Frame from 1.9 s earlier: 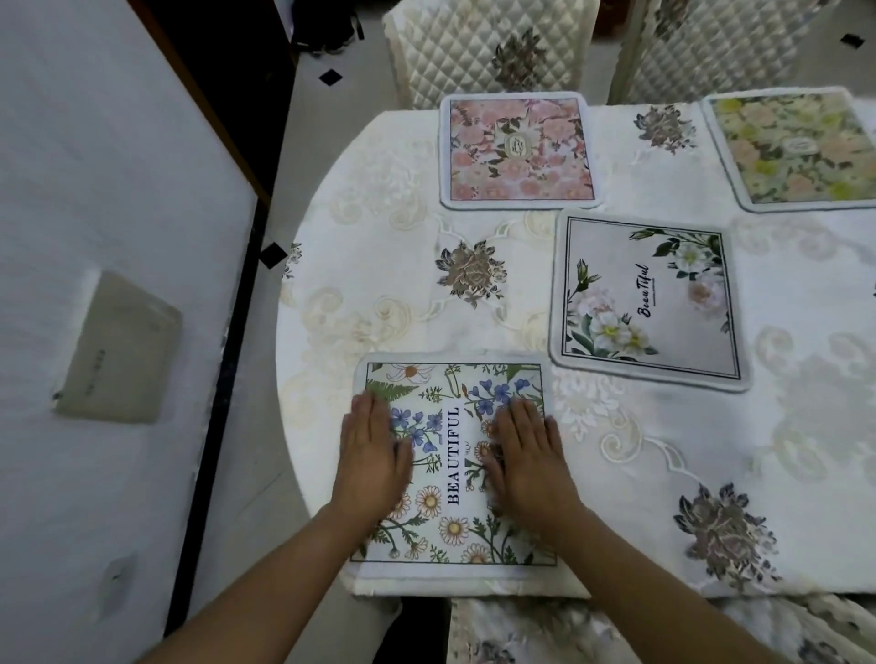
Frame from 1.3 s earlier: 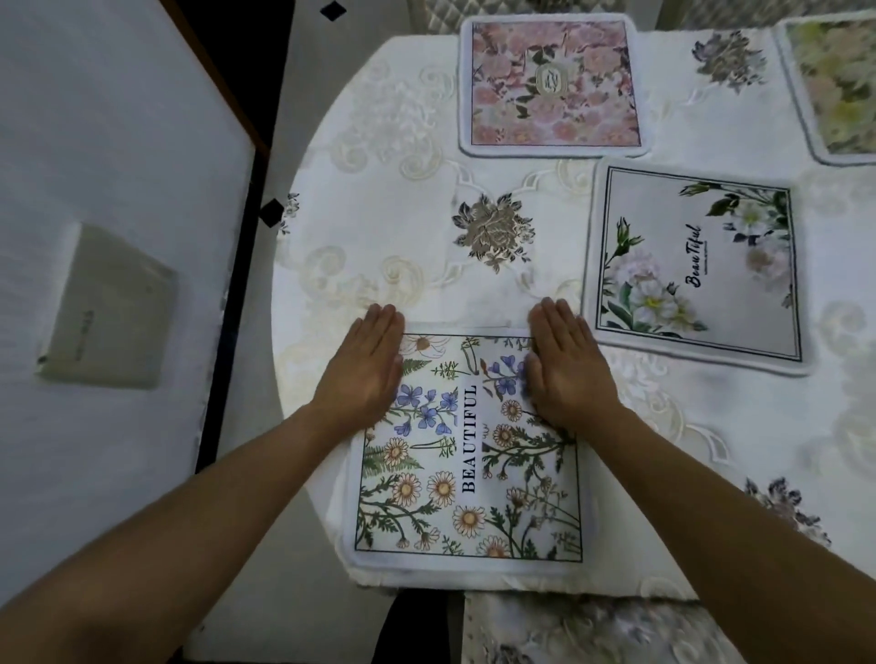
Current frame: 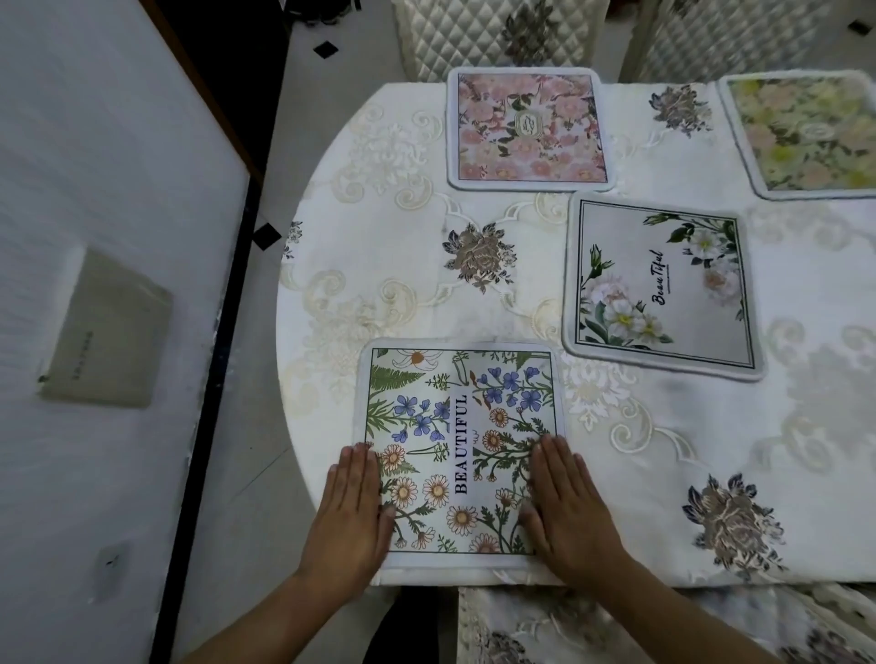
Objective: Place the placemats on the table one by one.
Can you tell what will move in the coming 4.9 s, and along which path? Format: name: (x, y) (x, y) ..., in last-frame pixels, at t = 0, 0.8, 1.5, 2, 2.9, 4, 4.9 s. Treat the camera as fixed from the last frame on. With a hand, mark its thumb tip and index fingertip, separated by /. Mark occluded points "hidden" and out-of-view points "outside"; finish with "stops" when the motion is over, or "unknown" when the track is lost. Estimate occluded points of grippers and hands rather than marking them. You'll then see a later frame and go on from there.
white-flower placemat with black border: (664, 285) (664, 285) (664, 285) (664, 285) (664, 285) (669, 285) outside
left hand: (389, 503)/(369, 455) (449, 380)/(436, 335) (441, 407)/(434, 401) (573, 438)/(556, 429) (748, 454)/(719, 440) (589, 302)/(584, 318) outside
right hand: (526, 503)/(539, 448) (479, 374)/(487, 328) (574, 435)/(585, 430) (779, 507)/(817, 521) outside (773, 307)/(770, 322) outside

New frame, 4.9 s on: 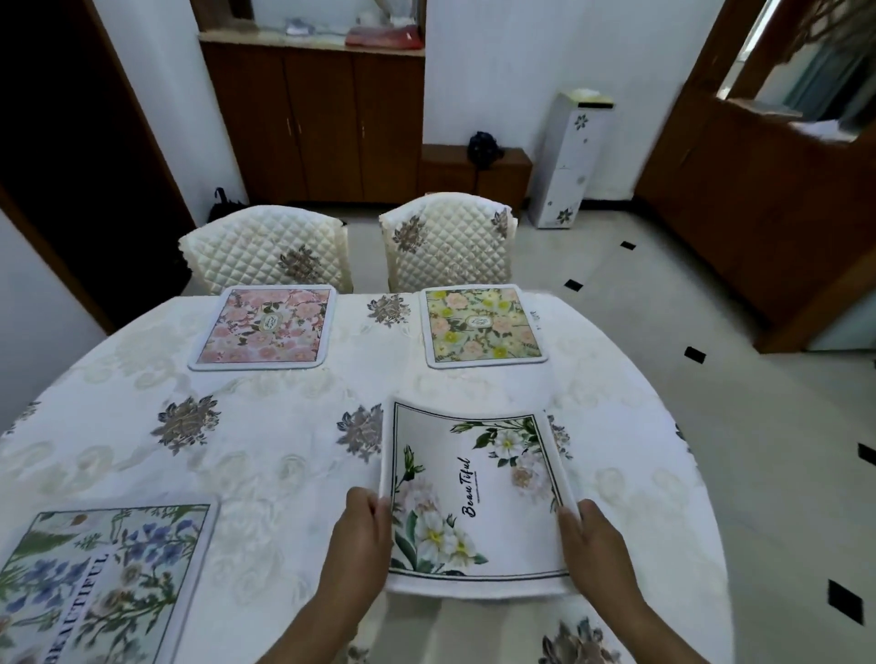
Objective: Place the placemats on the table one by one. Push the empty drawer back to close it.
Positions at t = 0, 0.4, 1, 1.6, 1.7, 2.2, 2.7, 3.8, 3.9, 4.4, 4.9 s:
white-flower placemat with black border: (474, 496) (543, 558) (533, 581) (531, 582) (529, 583) (531, 579) (529, 584) (526, 591) (528, 563) stops
left hand: (384, 496)/(379, 517) (467, 578)/(459, 602) (457, 625)/(447, 640) (476, 559)/(450, 525) (471, 528)/(445, 500) (512, 507)/(501, 470) (441, 504)/(427, 483) (431, 660)/(422, 618) outside/(454, 649) (503, 588)/(491, 576) (544, 566)/(532, 559)
right hand: (564, 511)/(580, 537) (634, 571)/(646, 589) (622, 613)/(639, 618) (588, 561)/(602, 525) (581, 528)/(596, 496) (517, 508)/(511, 471) (584, 506)/(585, 471) (611, 650)/(594, 595) (621, 649)/(608, 622) (654, 572)/(653, 561) (753, 605)/(783, 610)

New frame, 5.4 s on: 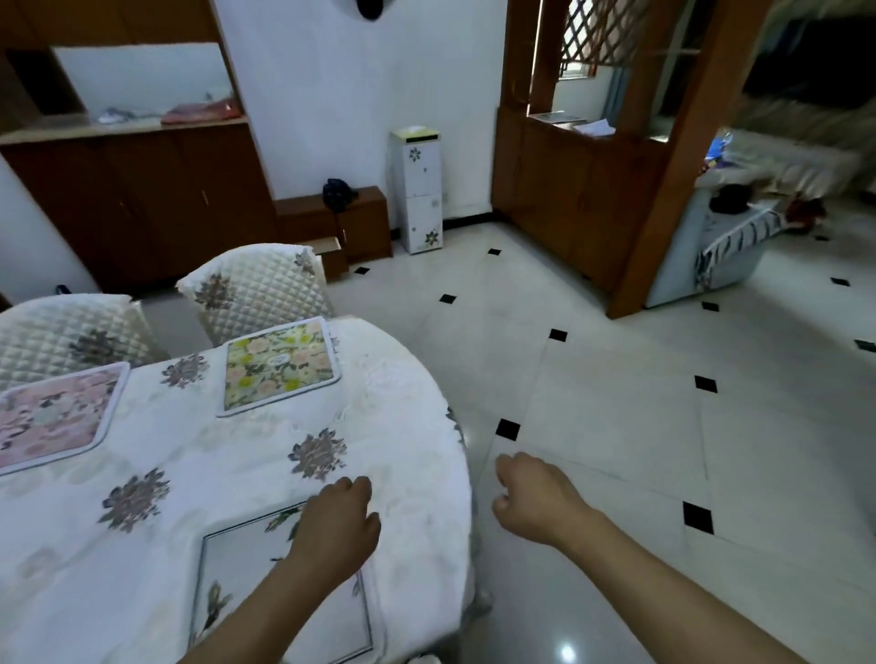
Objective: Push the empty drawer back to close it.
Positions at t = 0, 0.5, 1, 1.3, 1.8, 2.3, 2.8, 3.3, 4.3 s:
left hand: (373, 508)/(365, 501) (569, 403)/(559, 401) (557, 320)/(546, 316) (535, 271)/(524, 270) (495, 230)/(485, 230) (440, 204)/(433, 205) (392, 173)/(386, 174) (356, 157)/(351, 160) (296, 156)/(293, 157)
right hand: (501, 493)/(510, 488) (653, 385)/(646, 375) (625, 301)/(629, 299) (594, 257)/(599, 256) (537, 219)/(539, 218) (469, 194)/(471, 191) (422, 169)/(423, 167) (378, 155)/(379, 152) (319, 156)/(320, 158)

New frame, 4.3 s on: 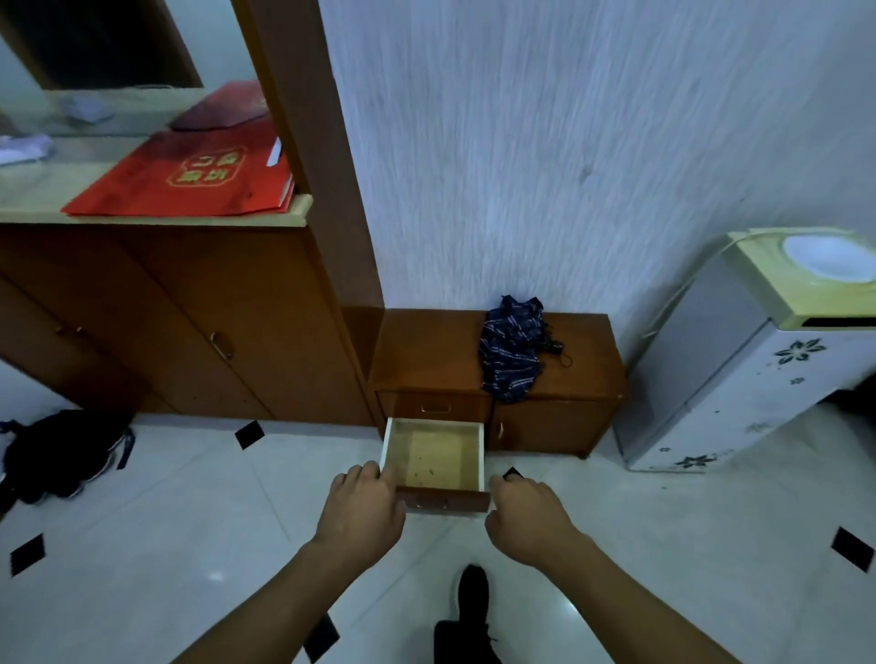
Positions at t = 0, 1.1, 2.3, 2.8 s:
empty wooden drawer: (434, 463) (434, 463) (441, 445) (441, 434)
left hand: (400, 498)/(391, 484) (399, 483)/(395, 465) (414, 436)/(410, 440) (411, 426)/(410, 429)
right hand: (492, 505)/(496, 499) (434, 480)/(443, 467) (453, 445)/(453, 441) (448, 429)/(454, 434)

